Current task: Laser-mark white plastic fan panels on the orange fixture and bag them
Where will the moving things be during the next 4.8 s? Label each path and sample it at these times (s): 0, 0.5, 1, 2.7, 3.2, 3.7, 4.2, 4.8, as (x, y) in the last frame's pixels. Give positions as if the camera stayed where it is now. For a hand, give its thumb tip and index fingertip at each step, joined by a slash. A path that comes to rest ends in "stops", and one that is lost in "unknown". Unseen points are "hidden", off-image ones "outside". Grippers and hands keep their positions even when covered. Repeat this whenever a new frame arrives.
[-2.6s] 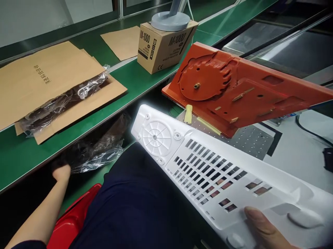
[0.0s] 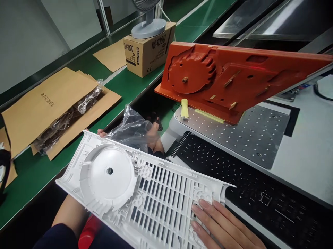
white plastic fan panel: hidden (135, 191) (197, 133) (232, 69) (230, 70) (234, 67) (238, 66) (230, 67)
clear plastic bag: hidden hidden (135, 132) (162, 103) (164, 102) (160, 102) (166, 108) (141, 113)

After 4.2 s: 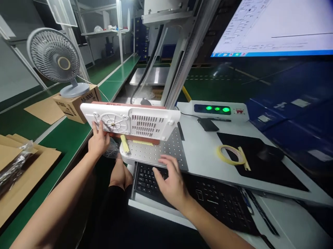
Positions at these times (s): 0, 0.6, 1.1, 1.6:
clear plastic bag: (111, 149) (92, 159) (92, 161) (89, 163)
left hand: (110, 137)/(102, 122) (75, 155)/(71, 154) (78, 157)/(76, 153) (75, 156)/(75, 158)
right hand: (157, 168)/(158, 162) (198, 204)/(194, 197) (197, 206)/(197, 196) (198, 204)/(198, 195)

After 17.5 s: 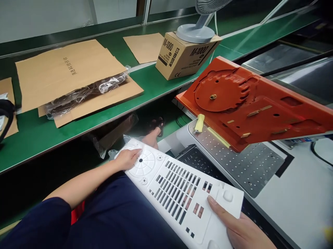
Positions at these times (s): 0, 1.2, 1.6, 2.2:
white plastic fan panel: (174, 188) (180, 183) (186, 188) (173, 185)
left hand: (138, 153)/(140, 150) (143, 166)/(148, 160) (133, 150)/(136, 147) (145, 152)/(148, 150)

